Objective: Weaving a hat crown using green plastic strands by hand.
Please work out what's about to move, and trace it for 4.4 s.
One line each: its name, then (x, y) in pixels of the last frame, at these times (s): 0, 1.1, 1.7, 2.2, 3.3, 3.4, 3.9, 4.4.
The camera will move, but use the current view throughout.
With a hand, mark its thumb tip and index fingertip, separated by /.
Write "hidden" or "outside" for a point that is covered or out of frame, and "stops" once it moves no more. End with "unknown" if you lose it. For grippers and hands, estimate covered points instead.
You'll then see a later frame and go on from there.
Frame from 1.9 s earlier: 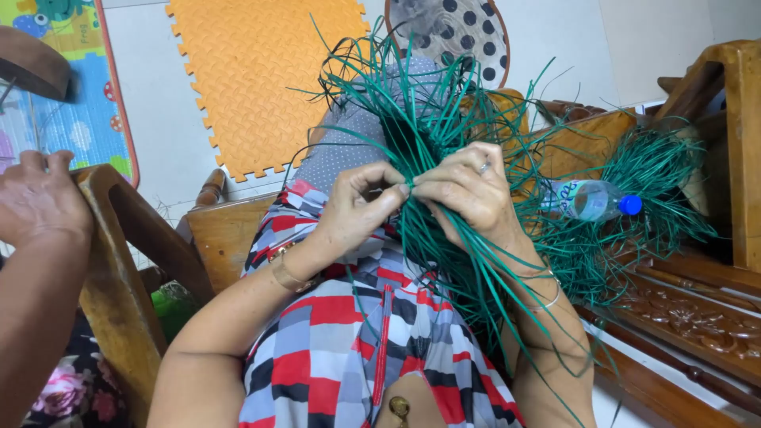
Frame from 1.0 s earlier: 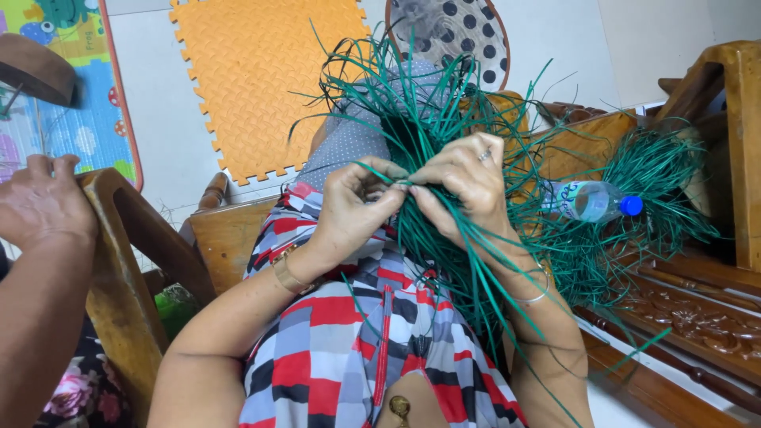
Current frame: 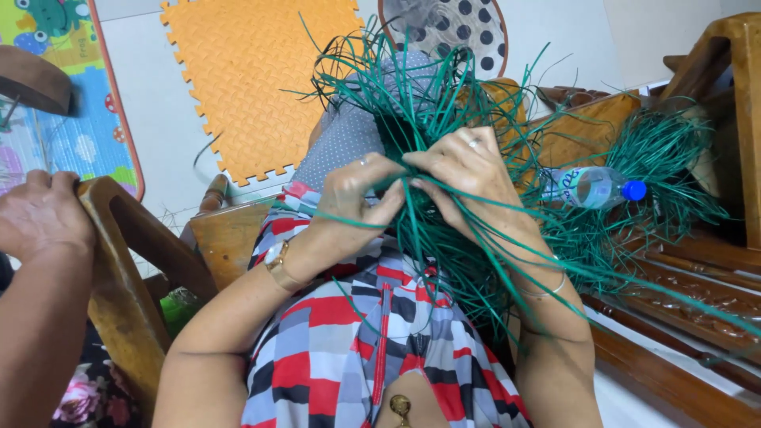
left hand: (404, 180)/(409, 178) (409, 188)/(412, 181) (412, 195)/(411, 193) (411, 188)/(412, 190) (414, 184)/(416, 184) (407, 177)/(409, 177) (415, 196)/(400, 200) (404, 183)/(409, 192)
right hand: (411, 176)/(408, 161) (410, 174)/(407, 168) (409, 180)/(407, 179) (426, 179)/(416, 168) (421, 194)/(414, 185) (418, 199)/(417, 195) (420, 179)/(413, 171) (419, 203)/(414, 203)

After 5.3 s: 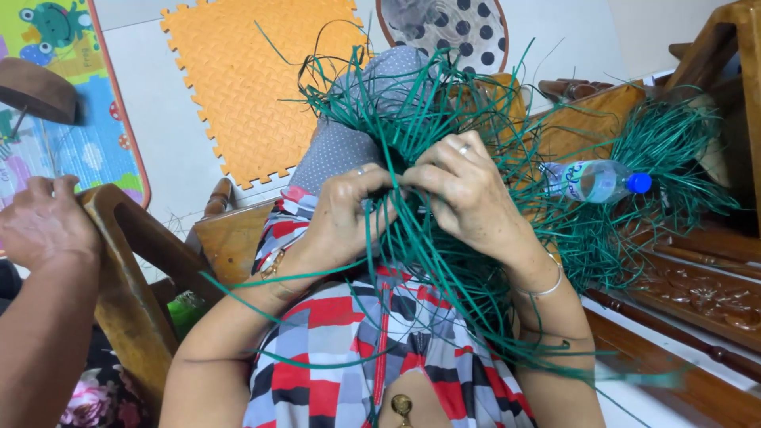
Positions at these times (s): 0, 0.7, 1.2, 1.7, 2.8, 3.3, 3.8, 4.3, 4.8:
partly woven green hat crown with loose strands: (416, 171) (420, 174) (417, 171) (421, 166) (421, 159) (418, 165) (410, 176) (406, 176) (403, 183)
left hand: (405, 192)/(403, 194) (406, 184)/(406, 186) (402, 182)/(399, 183) (413, 163)/(408, 175) (414, 145)/(402, 157) (410, 155)/(399, 164) (390, 119)/(383, 132) (345, 53)/(353, 5) (430, 111)/(452, 75)
right hand: (418, 175)/(406, 180) (425, 209)/(413, 209) (419, 186)/(418, 183) (387, 228)/(414, 176) unknown

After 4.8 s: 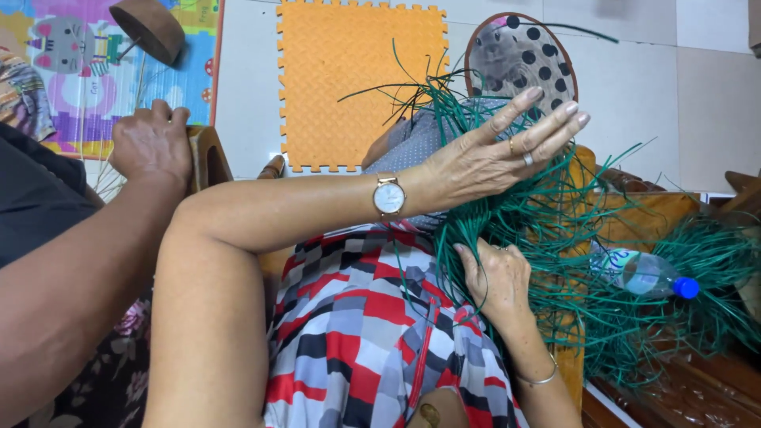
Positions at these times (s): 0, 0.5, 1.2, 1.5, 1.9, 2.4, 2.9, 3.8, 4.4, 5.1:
partly woven green hat crown with loose strands: (473, 212) (474, 215) (471, 215) (469, 215) (469, 215) (469, 214) (477, 216) (498, 210) (494, 206) (499, 183)
left hand: (543, 154)/(579, 130) (540, 156)/(577, 132) (537, 158)/(578, 133) (535, 157)/(573, 133) (530, 153)/(576, 133) (535, 137)/(572, 120) (456, 189)/(438, 199) (461, 219)/(445, 208) (460, 207)/(454, 212) (460, 180)/(462, 164)
right hand: (460, 246)/(475, 258) (459, 250)/(477, 264) (453, 252)/(475, 266) (452, 252)/(474, 267) (451, 253)/(473, 268) (450, 254)/(473, 271) (460, 255)/(480, 268) (510, 231)/(519, 238) (504, 250)/(540, 248) (500, 168)/(508, 164)

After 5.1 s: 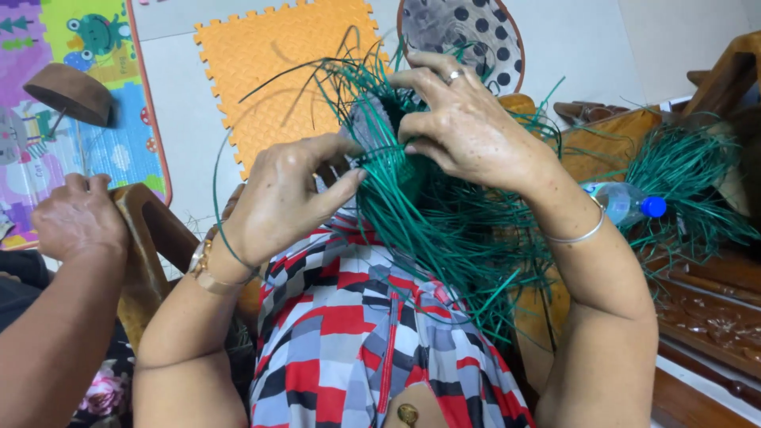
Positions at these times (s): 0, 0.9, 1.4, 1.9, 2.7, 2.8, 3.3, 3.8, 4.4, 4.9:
partly woven green hat crown with loose strands: (407, 166) (396, 175) (415, 171) (415, 175) (402, 184) (404, 185) (415, 184) stops
left hand: (360, 177)/(361, 160) (359, 170)/(351, 171) (258, 181)/(256, 182) (291, 164)/(295, 143) (362, 200)/(362, 207) (364, 200)/(366, 205) (389, 201)/(390, 203) (395, 206)/(398, 207) (394, 199)/(395, 199) (397, 199)/(399, 197)
right hand: (408, 150)/(414, 144) (393, 168)/(400, 165) (425, 162)/(428, 162) (422, 169)/(425, 166) (426, 218)/(430, 203) (416, 216)/(430, 212) (403, 224)/(419, 223) (421, 215)/(425, 220) (628, 185)/(577, 219) (433, 191)/(428, 182)

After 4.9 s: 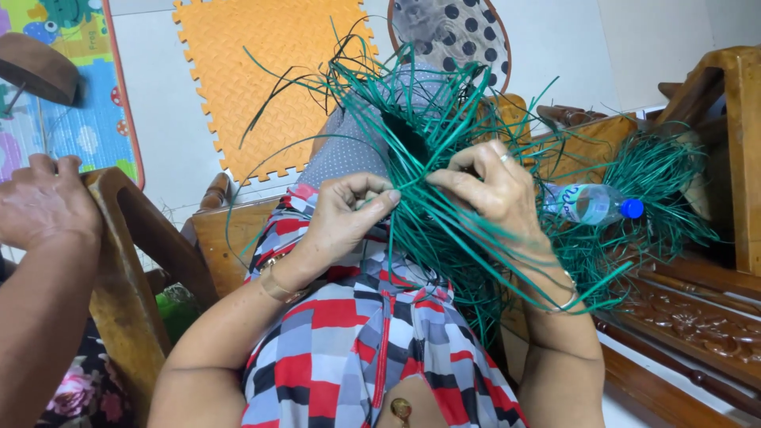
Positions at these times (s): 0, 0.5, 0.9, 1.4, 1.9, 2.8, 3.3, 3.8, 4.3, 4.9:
left hand: (396, 193)/(398, 191) (400, 196)/(401, 191) (403, 196)/(403, 193) (394, 187)/(386, 187) (398, 200)/(398, 201) (399, 193)/(407, 193) (406, 206)/(406, 202) (407, 189)/(394, 205) (400, 185)/(401, 188) (410, 192)/(405, 194)
right hand: (437, 185)/(431, 176) (408, 195)/(412, 189) (404, 185)/(405, 178) (399, 185)/(403, 190) (413, 220)/(402, 211) (412, 216)/(406, 213) (409, 184)/(399, 190) (410, 195)/(420, 178) (414, 201)/(415, 198) (413, 181)/(408, 175)

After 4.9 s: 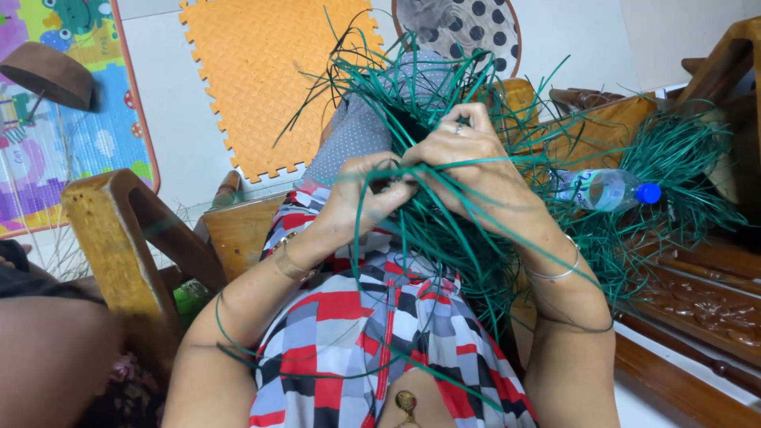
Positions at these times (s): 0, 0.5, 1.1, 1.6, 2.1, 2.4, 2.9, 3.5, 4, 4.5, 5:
left hand: (407, 183)/(402, 185) (393, 173)/(396, 186) (403, 188)/(398, 188) (394, 178)/(395, 186) (415, 191)/(409, 186) (405, 183)/(407, 182) (422, 195)/(416, 183) (404, 179)/(406, 181) (408, 188)/(407, 190) (402, 180)/(407, 175) (408, 185)/(409, 178)
right hand: (407, 172)/(401, 166) (406, 191)/(409, 187) (407, 168)/(399, 164) (413, 194)/(417, 192) (408, 169)/(408, 169) (413, 181)/(412, 173) (411, 167)/(398, 172) (422, 204)/(411, 198) (408, 172)/(395, 158) (408, 186)/(416, 184) (414, 176)/(406, 171)

